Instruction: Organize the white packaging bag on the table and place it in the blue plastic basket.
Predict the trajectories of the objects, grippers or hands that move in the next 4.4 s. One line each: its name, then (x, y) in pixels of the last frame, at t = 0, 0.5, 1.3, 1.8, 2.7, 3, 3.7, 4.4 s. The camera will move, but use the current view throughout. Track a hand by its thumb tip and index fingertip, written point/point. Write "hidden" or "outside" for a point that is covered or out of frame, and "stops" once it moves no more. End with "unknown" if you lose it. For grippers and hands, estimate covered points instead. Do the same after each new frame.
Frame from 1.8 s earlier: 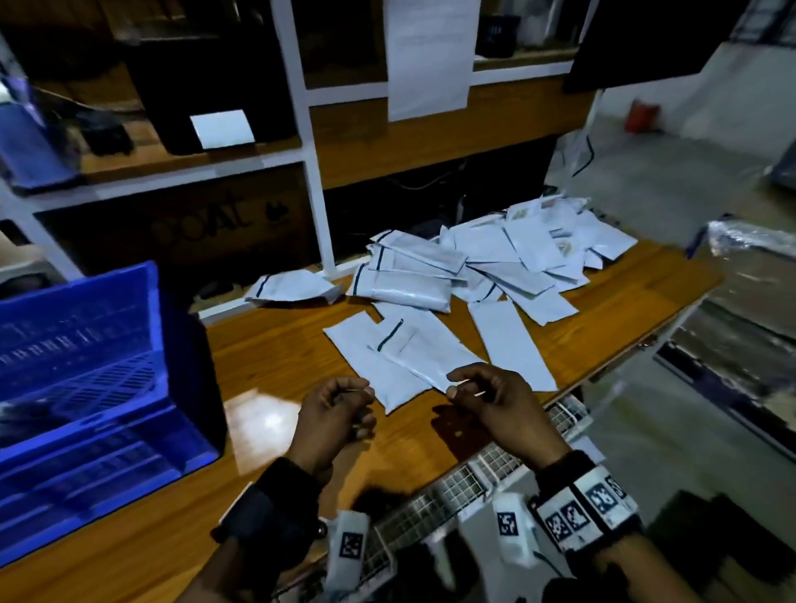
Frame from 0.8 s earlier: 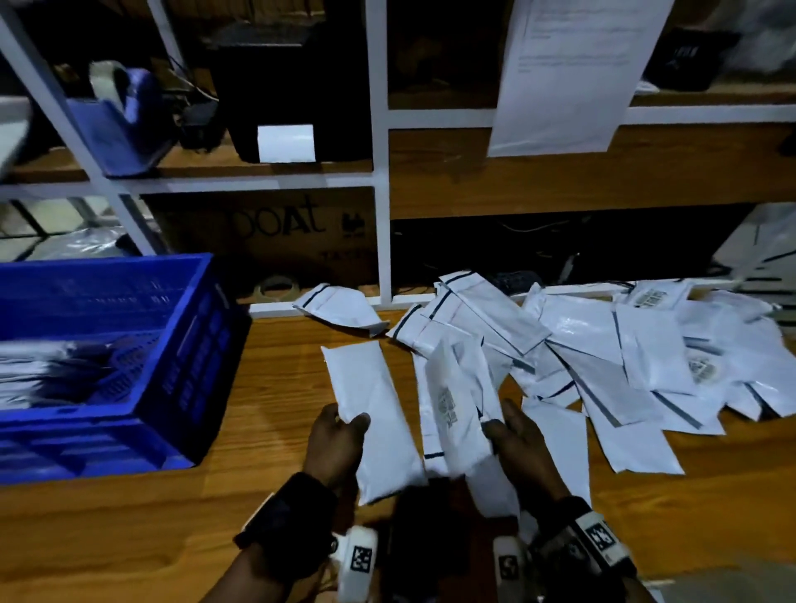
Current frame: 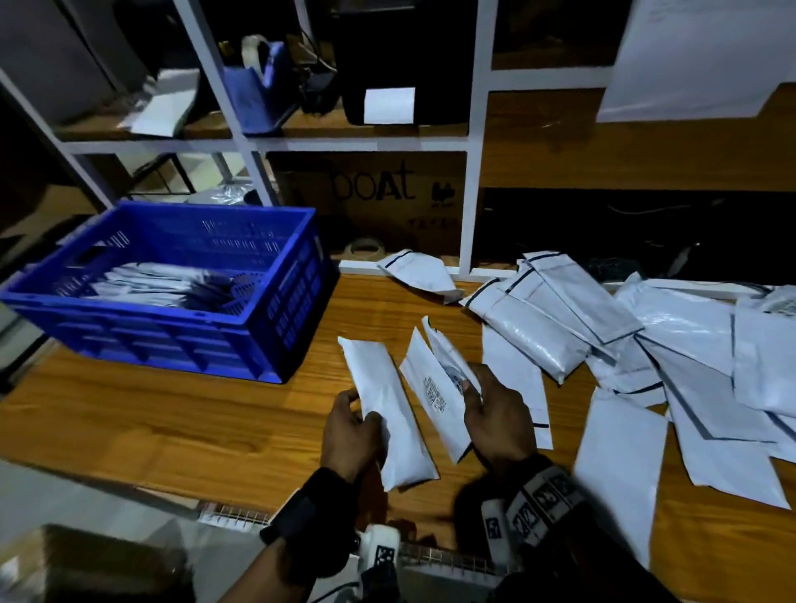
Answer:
white packaging bag: (387, 413) (340, 368) (265, 399) (34, 347) (44, 181) (129, 210) (149, 257) (120, 256)
white packaging bag with black stripe: (453, 361) (438, 307) (264, 395) (33, 344) (41, 178) (122, 208) (143, 255) (115, 254)
left hand: (375, 411)/(366, 393) (329, 371)/(318, 348) (226, 376)/(206, 327) (1, 306)/outside (10, 177)/(12, 173) (66, 223)/(66, 206) (82, 237)/(85, 228) (72, 231)/(75, 223)
right hand: (465, 383)/(463, 366) (459, 332)/(457, 305) (297, 406)/(265, 347) (32, 372)/(60, 305) (64, 195)/(61, 169) (142, 223)/(143, 201) (133, 244)/(161, 252) (106, 244)/(130, 243)

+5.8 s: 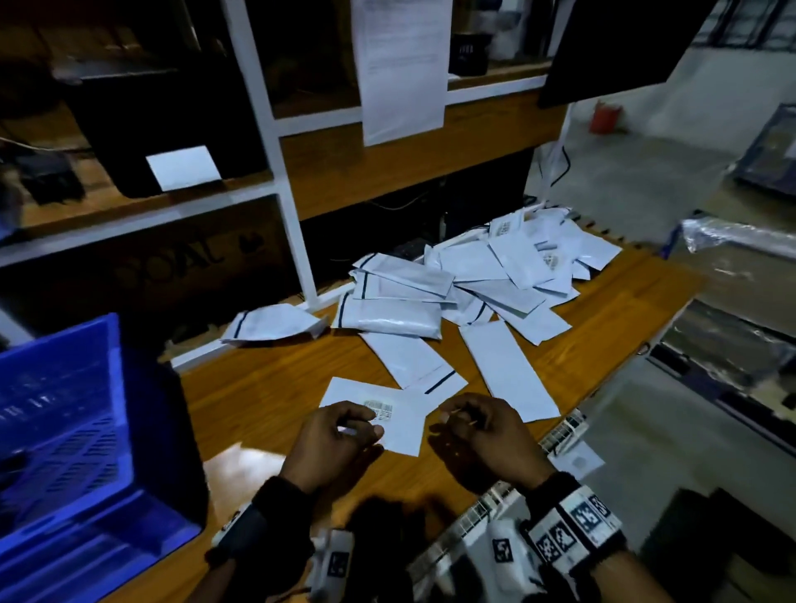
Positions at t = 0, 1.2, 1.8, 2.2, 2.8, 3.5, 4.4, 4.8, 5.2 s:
white packaging bag with barcode label: (376, 414) (438, 405) (358, 458) (126, 529) outside outside outside outside outside
plain white packaging bag: (507, 369) (515, 377) (434, 367) (82, 471) outside outside outside outside outside
left hand: (381, 437)/(372, 427) (434, 397)/(433, 419) (358, 448)/(349, 427) (109, 511)/(88, 476) outside outside outside outside outside
right hand: (443, 417)/(443, 414) (494, 384)/(516, 363) (420, 362)/(419, 326) (131, 449)/(107, 435) outside outside outside outside outside

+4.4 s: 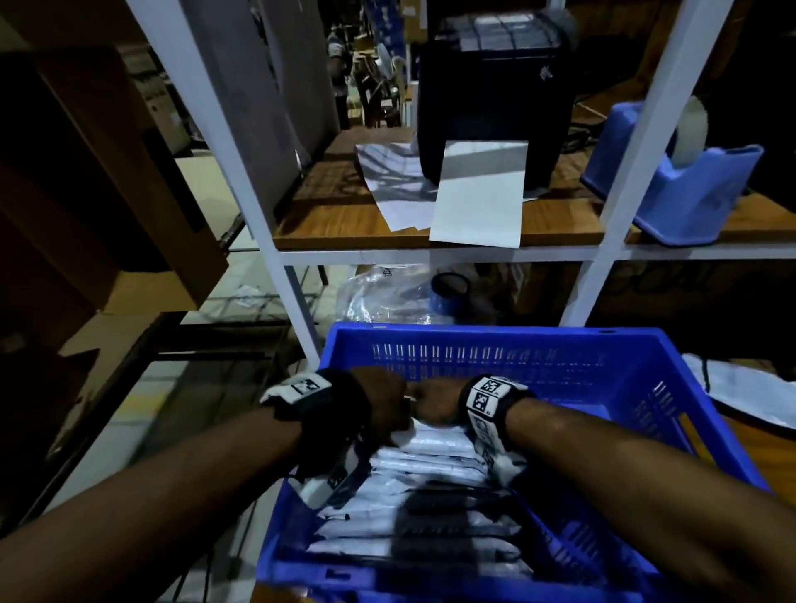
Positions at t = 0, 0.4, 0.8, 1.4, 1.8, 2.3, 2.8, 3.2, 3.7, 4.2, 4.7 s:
white packaging bag with barcode label: (435, 435) (402, 426) (390, 423) hidden hidden hidden hidden hidden hidden hidden hidden
plain white packaging bag: (438, 430) (402, 420) (390, 417) hidden hidden hidden hidden hidden hidden hidden hidden
left hand: (406, 423)/(398, 416) (338, 401)/(323, 384) (344, 404)/(322, 387) (661, 445)/(624, 419) outside outside outside outside outside outside outside
right hand: (397, 407)/(399, 415) (381, 429)/(378, 409) (364, 420)/(378, 404) (673, 476)/(649, 427) outside outside outside outside outside outside outside

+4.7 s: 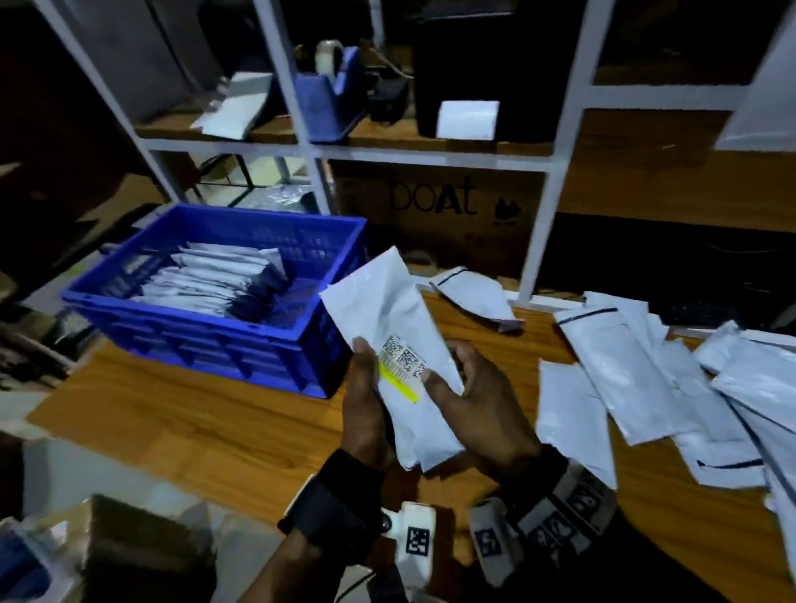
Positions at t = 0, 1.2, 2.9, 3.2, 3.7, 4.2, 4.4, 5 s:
puffy white bag with yellow mark: (400, 373) (193, 222) (219, 260) (208, 252) (198, 253) (205, 259) stops
white bag with yellow mark: (396, 358) (204, 221) (225, 259) (213, 251) (202, 251) (211, 257) (213, 258) (206, 254)
left hand: (378, 337)/(404, 327) (130, 179)/(180, 190) (195, 271)/(202, 271) (160, 236)/(177, 233) (137, 233)/(144, 233) (142, 234)/(143, 233) (140, 231)/(146, 229) (134, 233)/(144, 231)
right hand: (426, 368)/(428, 348) (132, 201)/(159, 181) (193, 252)/(198, 241) (194, 255)/(198, 239) (188, 247)/(195, 245) (174, 253)/(175, 249) (184, 255)/(185, 255) (206, 253)/(212, 249)

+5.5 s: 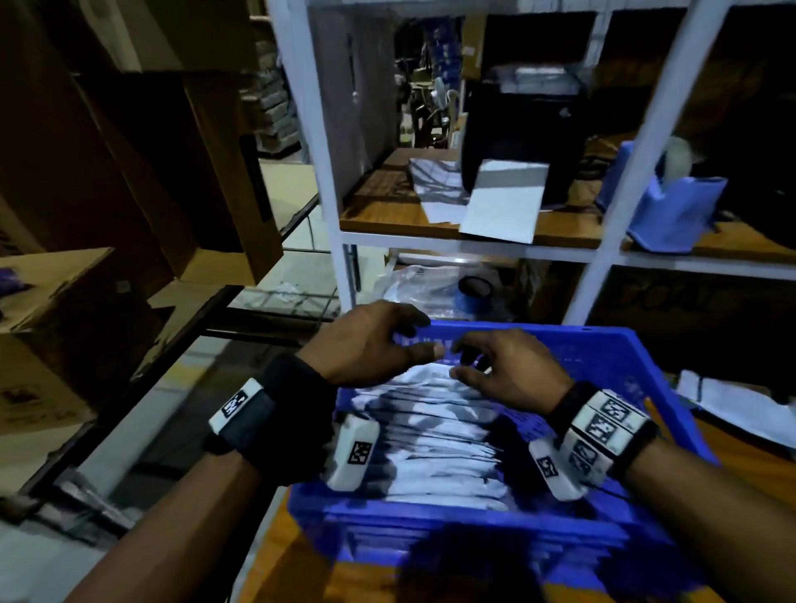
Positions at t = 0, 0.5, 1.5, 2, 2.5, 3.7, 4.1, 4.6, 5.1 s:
flat white bag with black stripe: hidden outside outside outside outside outside outside (653, 430) (557, 458)
glossy white bag with black stripe: hidden outside outside outside outside outside (742, 565) (612, 415) (554, 453)
left hand: (446, 347)/(431, 321) outside outside outside outside outside (690, 540)/(564, 480) (536, 379)/(512, 369) (468, 405)/(459, 395)
right hand: (453, 374)/(454, 354) outside outside outside outside outside outside (630, 433)/(597, 362) (595, 467)/(555, 426)

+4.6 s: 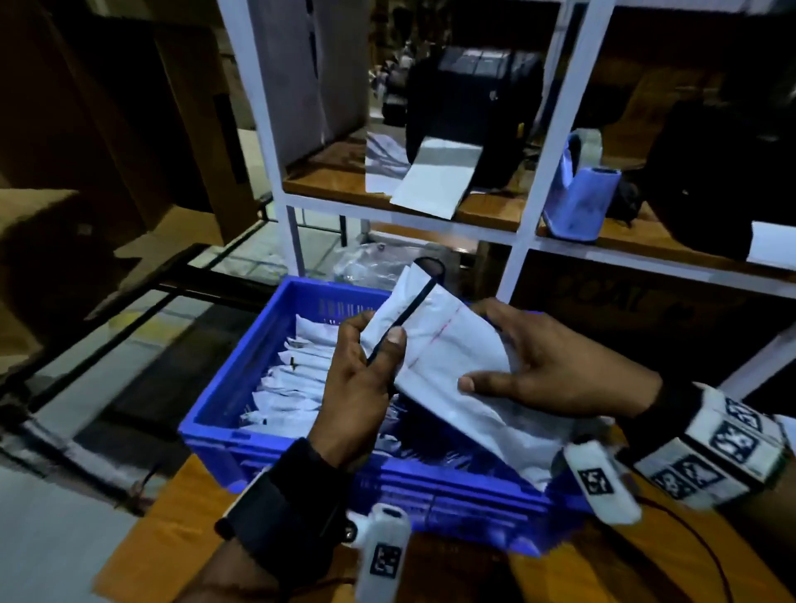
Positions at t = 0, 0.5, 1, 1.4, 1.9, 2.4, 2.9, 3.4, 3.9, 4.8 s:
flat white bag with black stripe: (463, 373) (428, 411) (420, 445) (409, 452) (475, 451) (519, 476) (504, 476) (492, 470) hidden hidden
glossy white bag with black stripe: (463, 369) (437, 411) (430, 445) (418, 453) (480, 450) (522, 477) (507, 476) (495, 469) hidden hidden
left hand: (401, 332)/(390, 324) (350, 354)/(345, 345) (362, 395)/(353, 382) (369, 411)/(354, 396) (481, 453)/(480, 407) (520, 485)/(509, 475) (511, 502)/(512, 506) (563, 415)/(557, 413) outside (711, 417)/(702, 432)
right hand: (462, 382)/(455, 321) (469, 426)/(446, 389) (474, 468)/(445, 432) (475, 482)/(435, 443) (551, 442)/(518, 412) (604, 493)/(581, 462) (590, 484)/(579, 452) (597, 485)/(592, 453) outside outside

